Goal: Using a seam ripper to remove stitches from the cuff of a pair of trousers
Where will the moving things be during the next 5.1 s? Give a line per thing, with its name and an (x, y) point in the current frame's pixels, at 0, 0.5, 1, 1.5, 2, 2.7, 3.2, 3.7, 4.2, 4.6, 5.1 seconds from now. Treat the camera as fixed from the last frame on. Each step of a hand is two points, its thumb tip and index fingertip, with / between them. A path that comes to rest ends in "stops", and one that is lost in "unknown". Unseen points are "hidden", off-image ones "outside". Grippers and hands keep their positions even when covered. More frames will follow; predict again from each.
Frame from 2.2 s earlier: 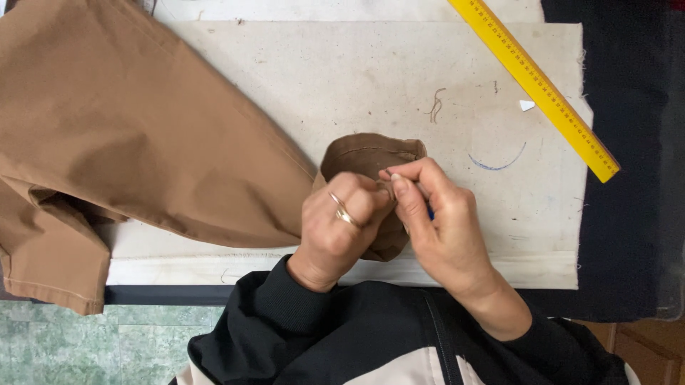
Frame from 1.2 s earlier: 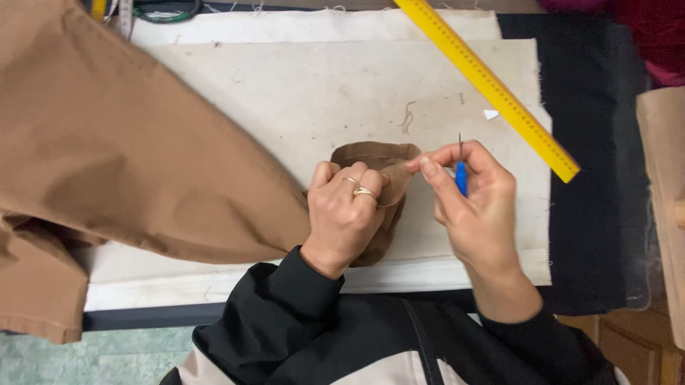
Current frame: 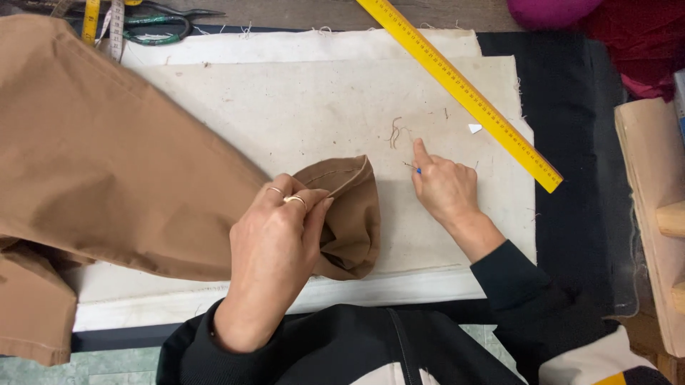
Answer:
brown trousers: (131, 184) (109, 195) (111, 196) (116, 194) stops
blue seam ripper: (417, 170) (415, 212) (377, 235) (378, 234) (409, 200) (407, 192) (410, 222) (386, 231) (385, 231) (385, 230) (389, 226)
left hand: (327, 204)/(325, 201) (322, 200)/(333, 208) (317, 193)/(330, 213) (321, 193)/(333, 215) (321, 195)/(332, 215) (334, 197)/(341, 208) (322, 190)/(340, 205) (319, 191)/(326, 218) (327, 196)/(331, 212) (333, 196)/(333, 217) (343, 200)/(340, 219)
right hand: (419, 169)/(415, 145) (384, 192)/(363, 173) (353, 224)/(343, 199) (353, 218)/(342, 199) (384, 193)/(376, 185) (376, 180)/(382, 188) (376, 206)/(353, 185) (354, 217)/(343, 194) (354, 214)/(345, 193) (354, 213)/(348, 194) (360, 203)/(349, 196)

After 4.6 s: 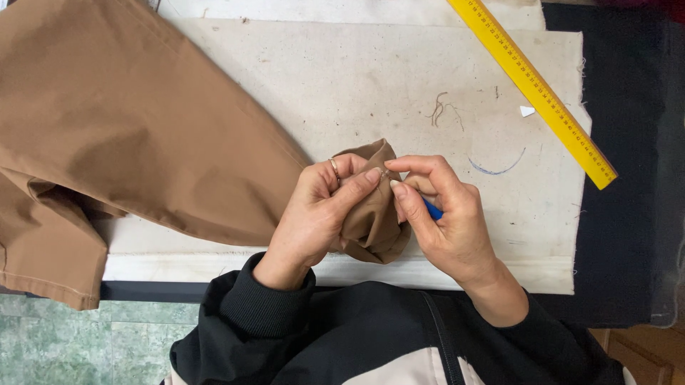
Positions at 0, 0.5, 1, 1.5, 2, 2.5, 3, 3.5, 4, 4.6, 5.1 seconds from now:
brown trousers: (158, 143) (158, 143) (161, 142) (162, 144) (162, 142) (169, 140) (165, 140) (154, 140) (109, 141) (125, 144) (127, 148)
blue seam ripper: (429, 209) (434, 205) (459, 178) (456, 196) (431, 190) (488, 108) (495, 134) (483, 111) (442, 171) (430, 201) (420, 225)
left hand: (377, 168)/(374, 190) (388, 172)/(383, 192) (383, 161)/(387, 174) (377, 162)/(382, 183) (374, 169)/(376, 180) (376, 160)/(383, 173) (365, 158)/(378, 169) (373, 176)/(384, 190) (351, 178)/(340, 187) (327, 172)/(325, 204) (343, 180)/(338, 210)
right hand: (397, 188)/(391, 168) (404, 177)/(392, 170) (416, 168)/(422, 160) (414, 194)/(420, 197) (401, 183)/(406, 196) (462, 110)/(468, 102) (476, 131)/(474, 123) (446, 97)/(432, 101) (393, 204)/(390, 190) (442, 172)/(436, 209) (381, 207)/(366, 174)

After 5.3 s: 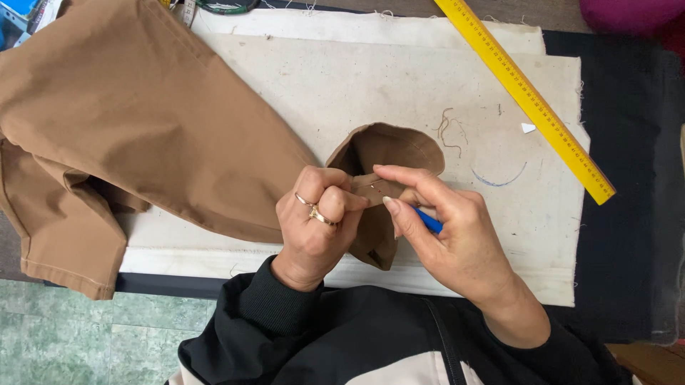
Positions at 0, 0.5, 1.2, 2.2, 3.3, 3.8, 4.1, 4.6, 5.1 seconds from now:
blue seam ripper: (425, 219) (461, 203) (453, 184) (433, 220) (428, 222) (430, 224) (430, 223) (427, 223) (423, 221)
left hand: (356, 177)/(352, 204) (355, 182)/(356, 209) (353, 182)/(354, 204) (347, 183)/(347, 208) (354, 183)/(350, 213) (348, 184)/(349, 212) (352, 184)/(349, 211) (354, 184)/(352, 212) (371, 191)/(363, 217)
right hand: (390, 202)/(377, 173) (425, 172)/(411, 153) (407, 181)/(417, 182) (395, 199)/(380, 173) (395, 198)/(381, 172) (395, 203)/(379, 174) (396, 201)/(379, 174) (394, 202)/(381, 175) (395, 194)/(389, 178)

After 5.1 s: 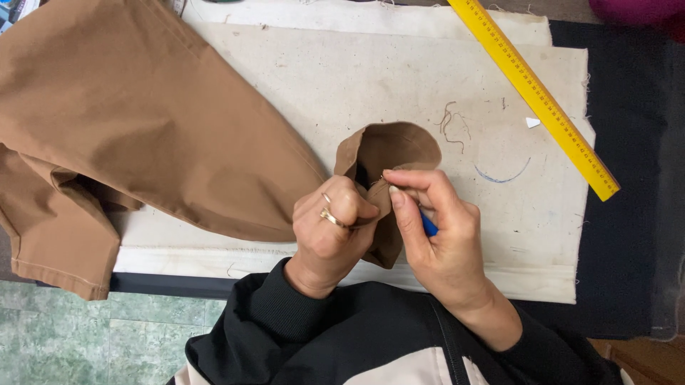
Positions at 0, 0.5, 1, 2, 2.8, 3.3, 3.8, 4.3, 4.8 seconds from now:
blue seam ripper: (426, 222) (445, 190) (461, 180) (494, 135) (497, 160) (448, 221) (437, 221) (441, 217) (440, 204)
left hand: (373, 191)/(364, 218) (392, 191)/(376, 220) (387, 183)/(377, 185) (373, 177)/(367, 165) (377, 191)/(378, 169) (368, 164)/(357, 213) (372, 162)/(341, 205) (377, 164)/(343, 207) (384, 171)/(351, 209)
right hand: (397, 194)/(391, 177) (403, 205)/(383, 173) (416, 177)/(424, 175) (469, 123)/(474, 120) (484, 158)/(486, 159) (414, 201)/(390, 177) (403, 203)/(388, 171) (405, 195)/(391, 175) (395, 197)/(398, 191)

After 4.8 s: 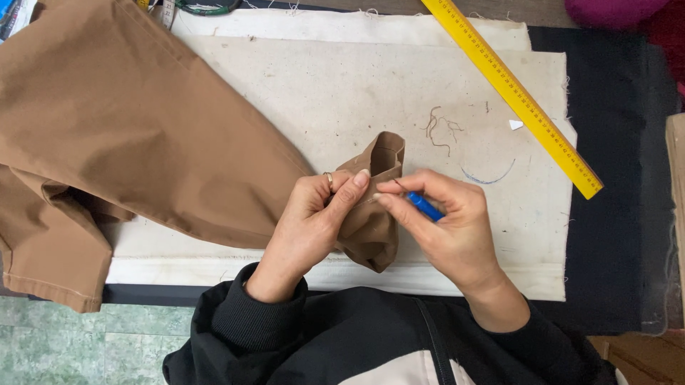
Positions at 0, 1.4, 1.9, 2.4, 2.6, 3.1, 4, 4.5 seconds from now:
blue seam ripper: (423, 205) (393, 236) (458, 218) (432, 222) (430, 221) (427, 222) (449, 187) (429, 205)
left hand: (367, 175)/(336, 213) (368, 194)/(356, 209) (353, 180)/(355, 198) (358, 180)/(357, 207) (357, 179)/(351, 210) (366, 186)/(368, 199) (365, 170)/(377, 178) (377, 171)/(377, 207)
right hand: (379, 200)/(382, 194) (361, 238)/(372, 240) (418, 196)/(392, 194) (397, 206)/(379, 181) (397, 204)/(379, 181) (393, 203)/(381, 181) (417, 168)/(417, 174) (388, 206)/(392, 203)

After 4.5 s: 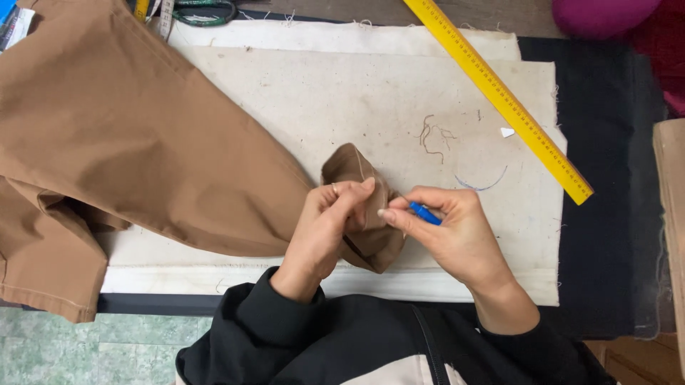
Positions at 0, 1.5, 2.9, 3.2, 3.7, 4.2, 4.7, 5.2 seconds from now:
brown trousers: (158, 155) (160, 156) (124, 170) (123, 180) (133, 193) (140, 195) (141, 194) (149, 190)
blue seam ripper: (423, 213) (465, 147) (447, 177) (477, 218) (428, 270) (425, 265) (436, 252) (432, 237)
left hand: (371, 179)/(371, 215) (368, 172)/(369, 195) (318, 198)/(319, 198) (325, 208)/(326, 243) (338, 229)/(337, 264) (340, 230)/(342, 263) (348, 231)/(351, 260) (361, 233)/(349, 263)
right hand: (382, 214)/(386, 210) (448, 142)/(450, 138) (400, 178)/(399, 173) (439, 189)/(413, 172) (389, 256)/(368, 225) (389, 251)/(368, 224) (399, 230)/(381, 211) (384, 251)/(376, 206)

